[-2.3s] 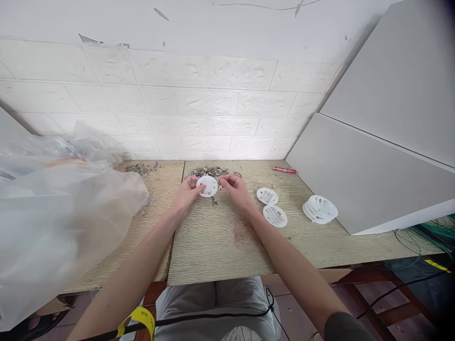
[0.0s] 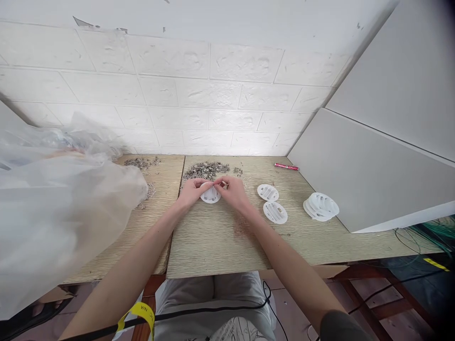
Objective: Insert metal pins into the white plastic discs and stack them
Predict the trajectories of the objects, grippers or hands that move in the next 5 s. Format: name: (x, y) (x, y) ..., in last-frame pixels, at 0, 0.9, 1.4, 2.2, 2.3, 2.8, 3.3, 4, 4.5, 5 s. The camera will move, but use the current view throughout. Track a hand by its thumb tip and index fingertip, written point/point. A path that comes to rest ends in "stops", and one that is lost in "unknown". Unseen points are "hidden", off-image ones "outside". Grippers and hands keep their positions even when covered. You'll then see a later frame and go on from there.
white plastic disc: (210, 192) (211, 194) (209, 194) (212, 180) (211, 180) (212, 184) stops
left hand: (216, 183)/(214, 184) (215, 184)/(214, 185) (215, 187)/(214, 186) (209, 175)/(214, 175) (206, 173)/(211, 176) (211, 176)/(214, 180) (212, 177)/(213, 181) (216, 182)/(215, 181) (214, 179)/(216, 183) (214, 179)/(217, 182)
right hand: (216, 185)/(212, 186) (212, 185)/(214, 183) (213, 185)/(214, 183) (218, 178)/(219, 174) (220, 178)/(218, 175) (217, 186)/(212, 187) (218, 187)/(214, 190) (219, 187)/(217, 193) (218, 188)/(215, 192) (219, 184)/(216, 187)

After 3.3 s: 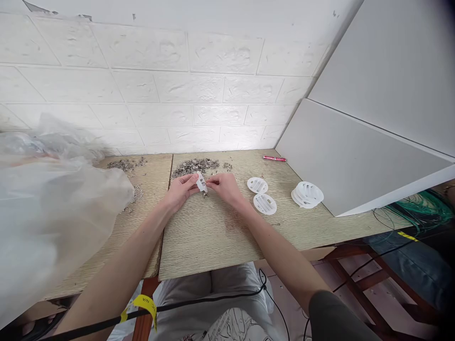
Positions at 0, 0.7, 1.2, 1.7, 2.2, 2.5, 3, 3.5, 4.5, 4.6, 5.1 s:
white plastic disc: (201, 182) (203, 185) (202, 184) (202, 183) (205, 182) (203, 190) (186, 177) (192, 181) (198, 185) (199, 188) (202, 206)
thin metal pin tool: (210, 183) (211, 183) (210, 183) (212, 181) (215, 173) (211, 176) (204, 190) (214, 180) (210, 181) (210, 181) (211, 188)
left hand: (200, 174)/(202, 178) (204, 179)/(204, 178) (202, 176)/(205, 180) (202, 176)/(206, 179) (202, 181)/(207, 173) (205, 182)/(204, 182) (187, 171)/(187, 171) (194, 172)/(193, 171) (199, 180)/(199, 180) (201, 181)/(200, 181) (204, 201)/(202, 201)
right hand: (207, 184)/(204, 187) (208, 184)/(207, 190) (208, 185)/(205, 189) (209, 181)/(205, 184) (208, 176)/(206, 175) (205, 177)/(204, 177) (198, 193)/(198, 195) (210, 179)/(209, 183) (203, 179)/(201, 180) (203, 180)/(203, 181) (205, 199)/(209, 202)

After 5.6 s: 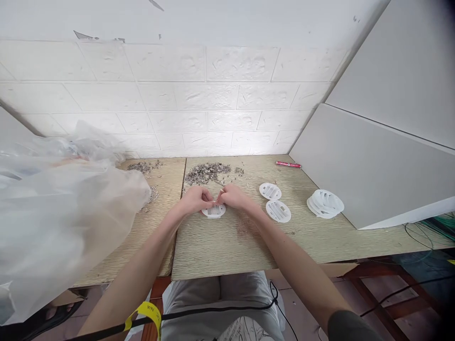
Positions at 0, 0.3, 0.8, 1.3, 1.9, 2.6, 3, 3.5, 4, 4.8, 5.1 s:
white plastic disc: (213, 208) (214, 213) (215, 204) (215, 202) (215, 202) (213, 201) (214, 200) (214, 200) (216, 195) (207, 189) (210, 189)
left hand: (215, 206)/(212, 206) (211, 209)/(209, 206) (209, 189)/(208, 193) (176, 179)/(166, 174) (166, 183)/(173, 182) (212, 187)/(210, 180) (212, 186)/(209, 181) (210, 192)/(209, 196) (217, 187)/(217, 187) (213, 182)/(215, 184) (214, 181)/(217, 181)
right hand: (220, 204)/(221, 204) (218, 207)/(221, 205) (219, 197)/(220, 199) (219, 195)/(220, 197) (219, 195)/(221, 197) (214, 185)/(214, 185) (213, 188)/(210, 189) (217, 190)/(215, 192) (220, 184)/(219, 186) (219, 184)/(220, 189) (217, 182)/(219, 186)

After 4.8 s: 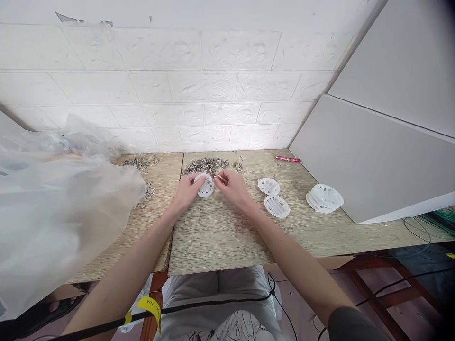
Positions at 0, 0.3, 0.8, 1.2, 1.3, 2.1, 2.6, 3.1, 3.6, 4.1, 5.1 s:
white plastic disc: (204, 185) (208, 185) (217, 181) (215, 180) (215, 180) (198, 176) (198, 177) (198, 177) (199, 178) (200, 179) (207, 182)
left hand: (210, 177)/(212, 179) (211, 176)/(215, 177) (219, 183)/(219, 171) (214, 178)/(219, 171) (214, 178)/(220, 172) (192, 165)/(199, 168) (192, 165)/(199, 169) (194, 165)/(200, 170) (194, 166)/(202, 170) (196, 167)/(202, 172) (204, 168)/(208, 181)
right hand: (216, 180)/(217, 184) (215, 177)/(216, 181) (220, 173)/(221, 177) (221, 174)/(218, 179) (220, 175)/(218, 181) (221, 179)/(222, 177) (226, 178)/(224, 183) (215, 175)/(211, 184) (213, 182)/(213, 184) stops

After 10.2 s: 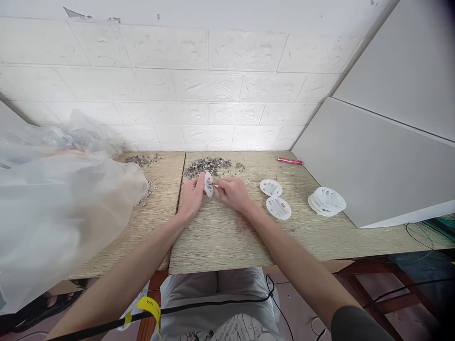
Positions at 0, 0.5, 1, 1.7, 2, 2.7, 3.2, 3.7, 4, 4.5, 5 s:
white plastic disc: (208, 184) (205, 179) (214, 178) (221, 182) (220, 182) (217, 183) (214, 191) (214, 192) (211, 214) (205, 242) (206, 251)
thin metal pin tool: (218, 187) (227, 178) (225, 180) (228, 178) (227, 179) (226, 176) (225, 179) (222, 182) (233, 172) (231, 175) (225, 180)
left hand: (205, 172)/(212, 188) (201, 166)/(207, 179) (211, 170)/(214, 173) (216, 179)/(214, 172) (218, 180)/(215, 175) (213, 173)/(216, 174) (216, 182)/(214, 181) (211, 184)/(212, 184) (216, 209)/(220, 211) (206, 230)/(211, 235) (205, 238)/(213, 240)
right hand: (218, 186)/(214, 190) (222, 177)/(224, 186) (220, 179)/(222, 187) (218, 178)/(223, 187) (218, 177)/(225, 187) (218, 175)/(227, 183) (216, 178)/(221, 186) (214, 181)/(214, 184) (227, 168)/(228, 175) (225, 173)/(226, 179) (220, 177)/(222, 184)

